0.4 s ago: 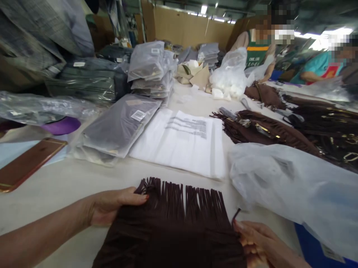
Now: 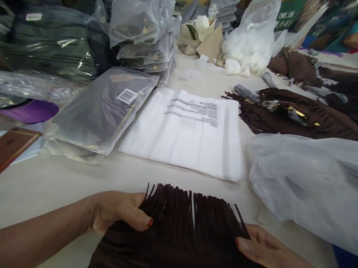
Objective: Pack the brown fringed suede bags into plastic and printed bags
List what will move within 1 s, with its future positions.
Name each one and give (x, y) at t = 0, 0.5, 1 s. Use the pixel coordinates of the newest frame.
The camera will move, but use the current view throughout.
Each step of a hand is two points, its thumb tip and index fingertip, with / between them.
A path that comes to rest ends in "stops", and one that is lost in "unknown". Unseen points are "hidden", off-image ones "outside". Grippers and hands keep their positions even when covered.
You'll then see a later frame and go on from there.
brown fringed suede bag: (179, 242) outside outside
left hand: (151, 229)/(172, 226) outside outside

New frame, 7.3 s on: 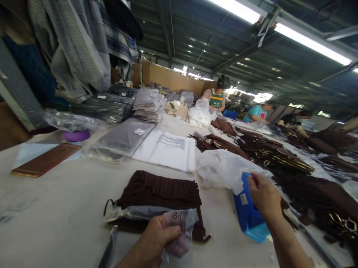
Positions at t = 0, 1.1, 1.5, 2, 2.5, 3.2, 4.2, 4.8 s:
small clear plastic bag: (180, 231) (172, 228) (168, 210) (165, 205) (168, 206) (162, 204) (164, 196) (162, 193)
left hand: (189, 228)/(188, 229) (159, 233)/(161, 219) (145, 195)/(147, 202) (145, 185)/(148, 183) (157, 198)/(159, 199) (155, 197)/(163, 193) (144, 205)/(157, 193) (154, 210)/(165, 198)
right hand: (242, 180)/(244, 181) (189, 220)/(195, 225) (184, 205)/(189, 196) (182, 191)/(185, 186) (184, 191)/(184, 184) (164, 198)/(162, 190) (180, 199)/(176, 185) (179, 208)/(177, 193)

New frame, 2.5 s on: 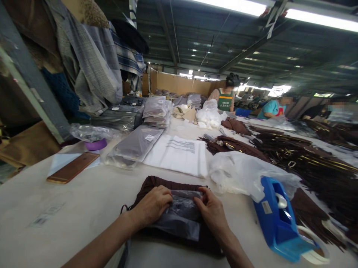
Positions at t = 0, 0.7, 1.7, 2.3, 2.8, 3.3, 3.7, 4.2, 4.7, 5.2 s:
small clear plastic bag: (182, 213) (175, 211) (177, 203) (175, 200) (178, 199) (178, 199) (178, 199) hidden hidden hidden
left hand: (169, 204)/(172, 206) (167, 204)/(175, 200) (158, 212)/(170, 199) (167, 217)/(178, 205) unknown
right hand: (197, 198)/(197, 190) (177, 205)/(174, 196) (193, 206)/(188, 192) (193, 217)/(189, 200) (321, 250)/(313, 242) (259, 208)/(260, 214) (189, 173)/(184, 167) (186, 173)/(183, 169) (185, 173)/(183, 168) (188, 173)/(182, 170)

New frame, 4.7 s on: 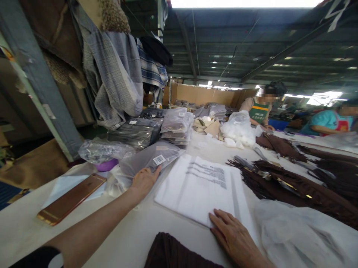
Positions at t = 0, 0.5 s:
large printed plastic bag: (201, 190) (209, 192)
left hand: (147, 173)/(159, 165) (172, 187)/(176, 180)

